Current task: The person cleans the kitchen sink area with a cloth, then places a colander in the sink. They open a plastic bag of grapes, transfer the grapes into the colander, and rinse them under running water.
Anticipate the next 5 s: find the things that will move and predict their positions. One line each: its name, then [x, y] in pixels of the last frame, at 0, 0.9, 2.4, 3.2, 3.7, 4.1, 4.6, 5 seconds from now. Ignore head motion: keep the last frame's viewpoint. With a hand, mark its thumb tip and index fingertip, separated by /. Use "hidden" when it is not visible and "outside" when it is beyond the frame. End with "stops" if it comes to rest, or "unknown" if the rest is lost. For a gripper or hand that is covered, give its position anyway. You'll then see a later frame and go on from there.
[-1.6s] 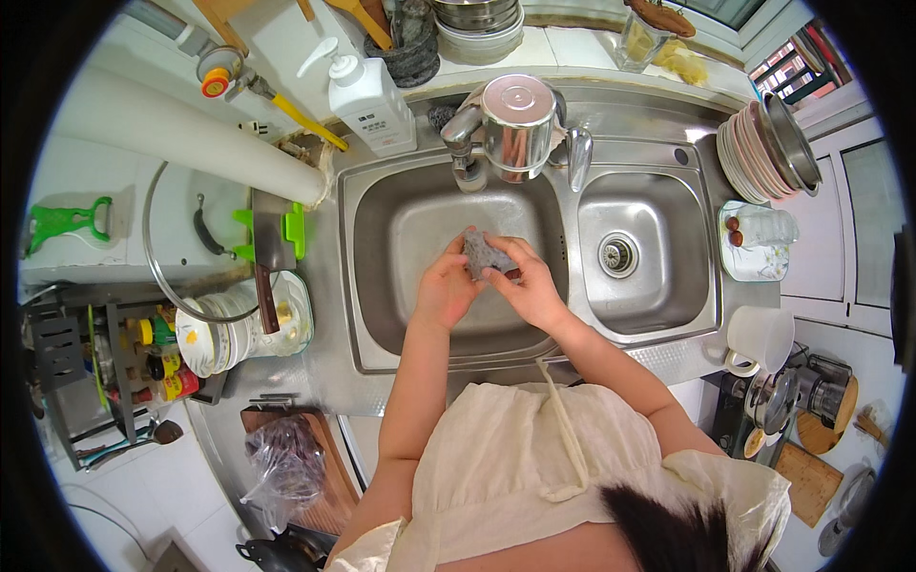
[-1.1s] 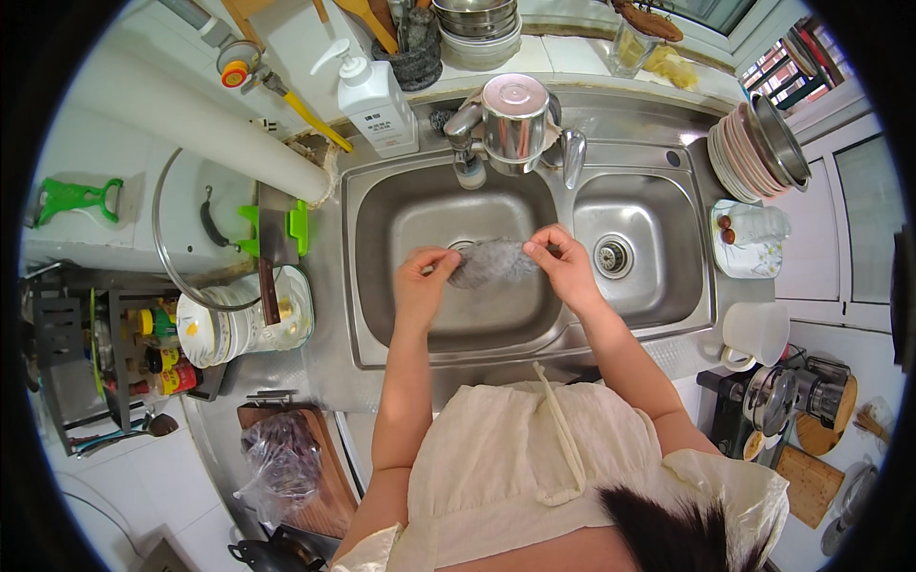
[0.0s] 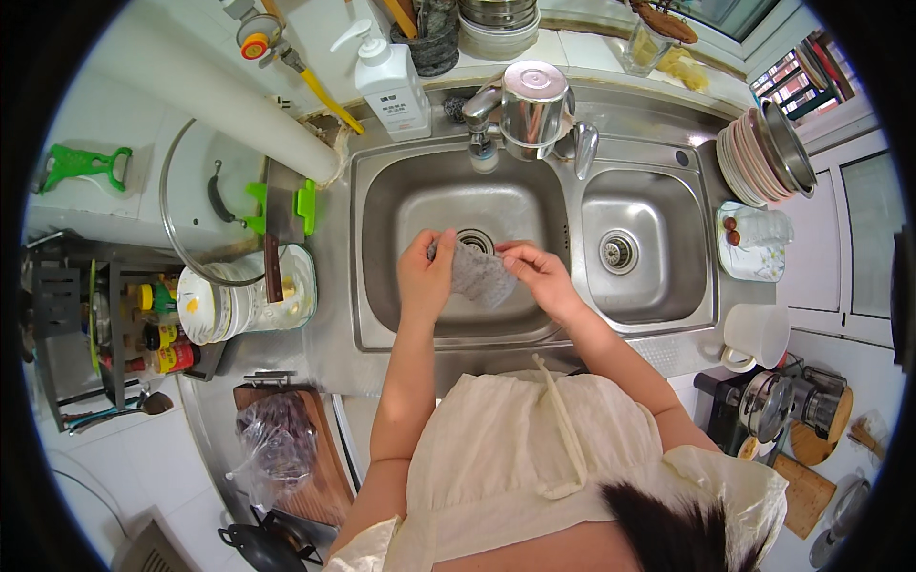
gray cleaning cloth: [479, 276] [447, 277] [391, 352] [587, 339] [558, 304] [556, 191] [599, 237] [689, 156]
left hand: [450, 229]/[451, 247] [398, 241]/[406, 257] [420, 375]/[402, 357] [439, 340]/[432, 323] [450, 336]/[445, 317] [442, 309]/[439, 292] [466, 302]/[463, 285] [460, 305]/[456, 289]
right hand: [504, 265]/[499, 261] [491, 278]/[487, 274] [412, 369]/[411, 335] [584, 378]/[587, 343] [560, 329]/[574, 291] [555, 213]/[566, 181] [618, 226]/[617, 212] [666, 154]/[681, 149]

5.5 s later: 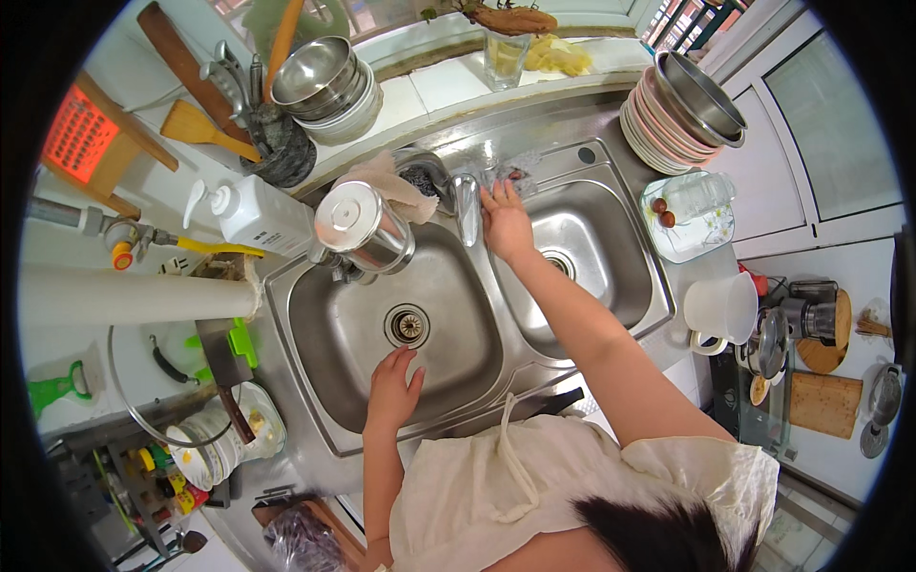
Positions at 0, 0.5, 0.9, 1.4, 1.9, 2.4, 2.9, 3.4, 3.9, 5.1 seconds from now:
gray cleaning cloth: [510, 176] [483, 260] [441, 355] [417, 371] [412, 369] [408, 372] [408, 374] [406, 367] [422, 349] [449, 388]
left hand: [421, 371]/[413, 354] [416, 398]/[407, 380] [424, 379]/[417, 353] [394, 385]/[397, 361] [367, 396]/[371, 374] [369, 398]/[358, 381] [343, 414]/[334, 409] [336, 400]/[334, 394] [375, 394]/[366, 379] [445, 396]/[452, 389]
right hand: [488, 211]/[486, 188] [479, 292]/[472, 282] [468, 320]/[444, 324] [460, 339]/[446, 348] [466, 331]/[458, 328] [461, 347]/[454, 334] [487, 322]/[469, 301] [482, 309]/[473, 292] [480, 315]/[468, 299] [451, 353]/[429, 334]

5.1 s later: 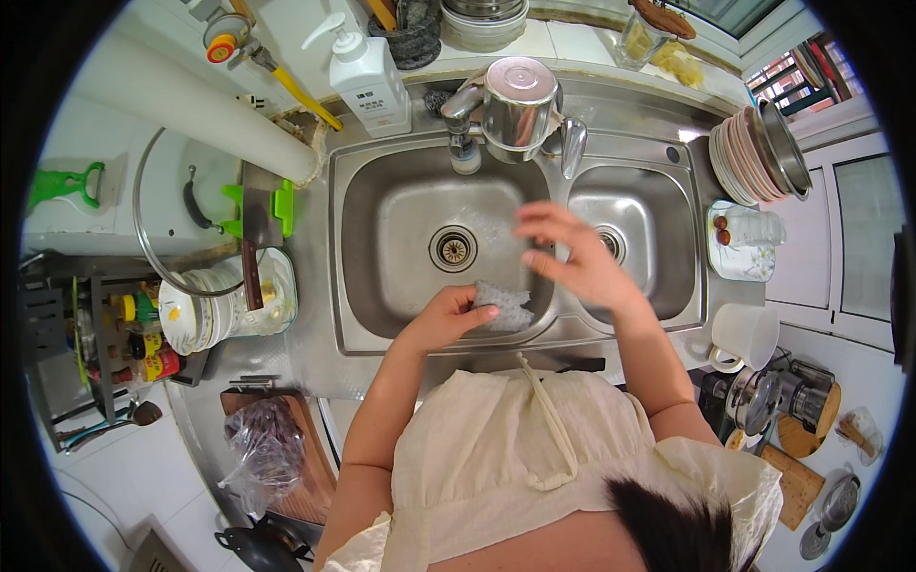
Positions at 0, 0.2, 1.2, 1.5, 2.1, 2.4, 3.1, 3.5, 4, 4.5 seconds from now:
gray cleaning cloth: [502, 306] [498, 292] [555, 213] stops
clear plastic bag of grapes: [262, 450] [262, 450] [262, 450] [262, 450] [262, 450] [267, 430] [279, 410] [287, 396] [366, 406] [337, 441]
perforated steel colander: [784, 147] [784, 147] [784, 147] [784, 147] [784, 147] [784, 147] [784, 147] [784, 147] [781, 145] [799, 165]
stainless steel bowl: [770, 154] [770, 154] [770, 154] [770, 154] [770, 154] [770, 154] [770, 154] [770, 154] [768, 155] [790, 186]
left hand: [497, 312]/[503, 309] [496, 313]/[505, 310] [460, 319]/[456, 309] [451, 335]/[444, 323] [296, 441]/[267, 444] [247, 454]/[218, 473] [194, 429]/[197, 426] [189, 461]/[195, 449] [219, 496]/[221, 474] [227, 501]/[223, 485]
right hand: [531, 263]/[518, 236] [503, 325]/[493, 292] [585, 234]/[603, 217] [588, 265]/[599, 252] [586, 263]/[587, 253] [548, 278]/[547, 266] [478, 352]/[479, 342] [738, 255]/[731, 252] [780, 174]/[772, 174] [798, 226]/[795, 235]

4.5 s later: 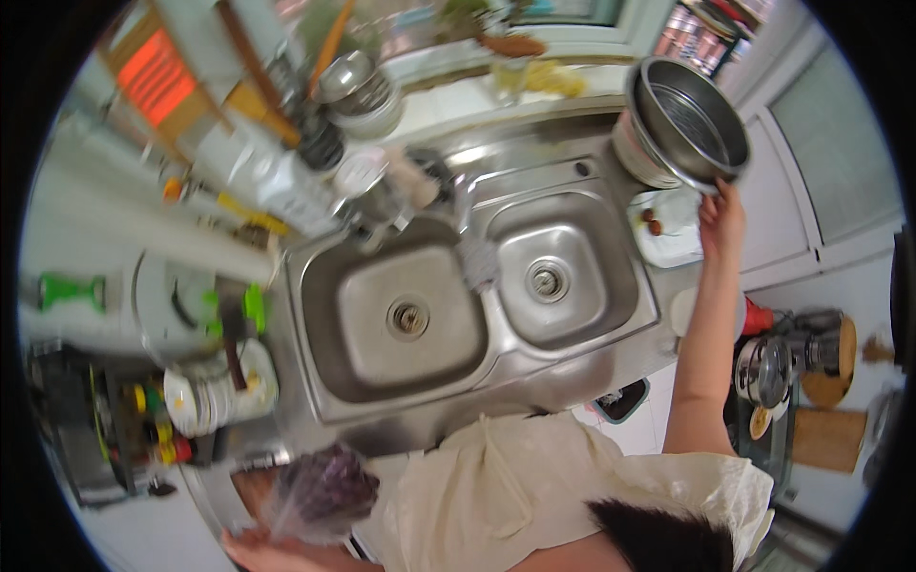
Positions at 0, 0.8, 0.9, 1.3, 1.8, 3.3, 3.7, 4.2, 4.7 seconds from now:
clear plastic bag of grapes: [323, 493] [291, 440] [287, 439] [282, 421] [288, 419] [296, 420] [297, 411] [304, 427] [304, 430]
perforated steel colander: [693, 117] [382, 320] [379, 319] [380, 307] [393, 304] [558, 281] [503, 308] stops
stainless steel bowl: [678, 143] [373, 337] [369, 335] [360, 336] stops
left hand: [229, 540]/[226, 528] [200, 463]/[208, 459] [199, 458]/[207, 454] [210, 431]/[219, 430] [220, 425]/[227, 424] [235, 429]/[240, 419] [258, 443]/[249, 431] [266, 472]/[251, 456] [243, 457]/[244, 458]
right hand: [720, 180]/[719, 191] [424, 327]/[429, 330] [421, 325]/[425, 328] [417, 311]/[422, 322] [431, 317]/[451, 294] [573, 288]/[583, 283] [305, 457]/[282, 440] [344, 417]/[337, 415] [317, 436]/[302, 430]

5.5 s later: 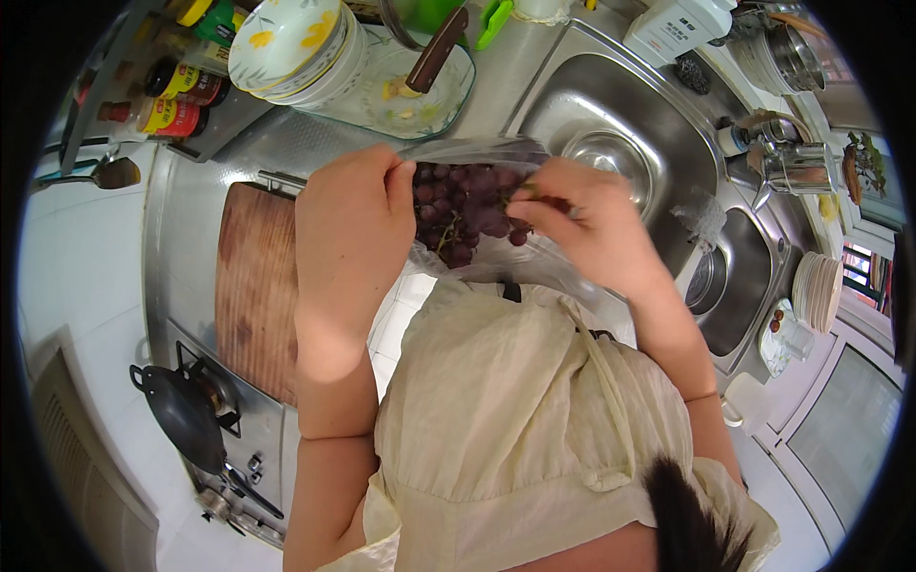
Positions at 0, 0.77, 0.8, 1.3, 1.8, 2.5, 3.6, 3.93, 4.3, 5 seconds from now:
clear plastic bag of grapes: [469, 212] [496, 202] [496, 202] [494, 207] [486, 193] [490, 200] [499, 192] [494, 193] [492, 189] [487, 188]
small bunch of red grapes: [490, 204] [615, 187] [613, 190] [610, 179] [610, 179] [610, 179] hidden hidden hidden hidden
bunch of red grapes: hidden hidden hidden [460, 239] [425, 229] [653, 171] [617, 175] stops
bunch of red grapes: hidden hidden hidden hidden hidden [472, 239] [472, 239] [458, 247] [449, 252] [553, 212]
left hand: [405, 165]/[392, 182] [404, 159]/[392, 172] [404, 159]/[393, 171] [409, 163]/[395, 175] [413, 163]/[398, 179] [414, 158]/[401, 172] [427, 158]/[407, 175] [423, 168]/[409, 182] [419, 162]/[406, 177] [421, 159]/[407, 174]
right hand: [524, 211]/[538, 205] [630, 182]/[629, 192] [627, 184]/[626, 194] [627, 179]/[625, 162] [445, 265]/[442, 259] [722, 169]/[713, 163] [499, 253]/[480, 231] [454, 273]/[439, 247] [463, 269]/[454, 248] [586, 255]/[567, 230]

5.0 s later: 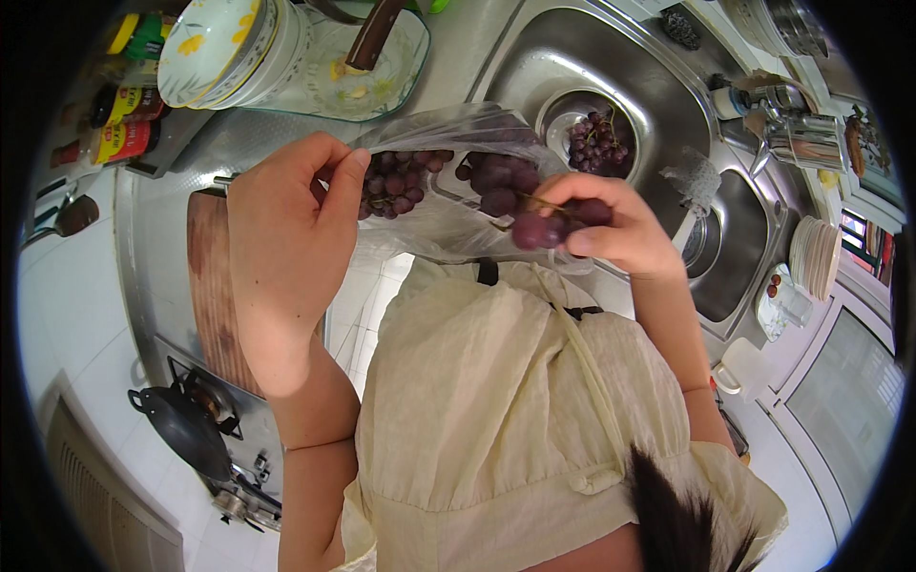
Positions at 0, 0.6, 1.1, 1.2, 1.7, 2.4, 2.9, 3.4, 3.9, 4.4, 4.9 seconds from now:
clear plastic bag of grapes: [444, 179] [467, 184] [475, 184] [478, 183] [472, 183] [469, 184] [470, 178] [406, 196] [387, 175] [403, 175] [410, 172]
bunch of red grapes: [524, 200] [692, 151] [600, 143] [596, 140] [587, 138] stops
left hand: [360, 156]/[349, 173] [360, 153]/[351, 167] [333, 158]/[328, 176] [339, 156]/[334, 174] [365, 145]/[354, 159] [379, 143]/[366, 165] [378, 162]/[365, 179] [176, 263]/[193, 270] [219, 199]/[231, 215] [251, 185]/[261, 201] [274, 185]/[282, 203]
right hand: [566, 244]/[543, 214] [736, 178]/[703, 145] [618, 145]/[615, 137] [607, 152]/[605, 143] [611, 189]/[590, 157] [529, 177]/[545, 153] [542, 198]/[550, 172] [526, 204]/[515, 124] [493, 141]/[498, 119] [508, 171]/[514, 165] [497, 169]/[505, 163]

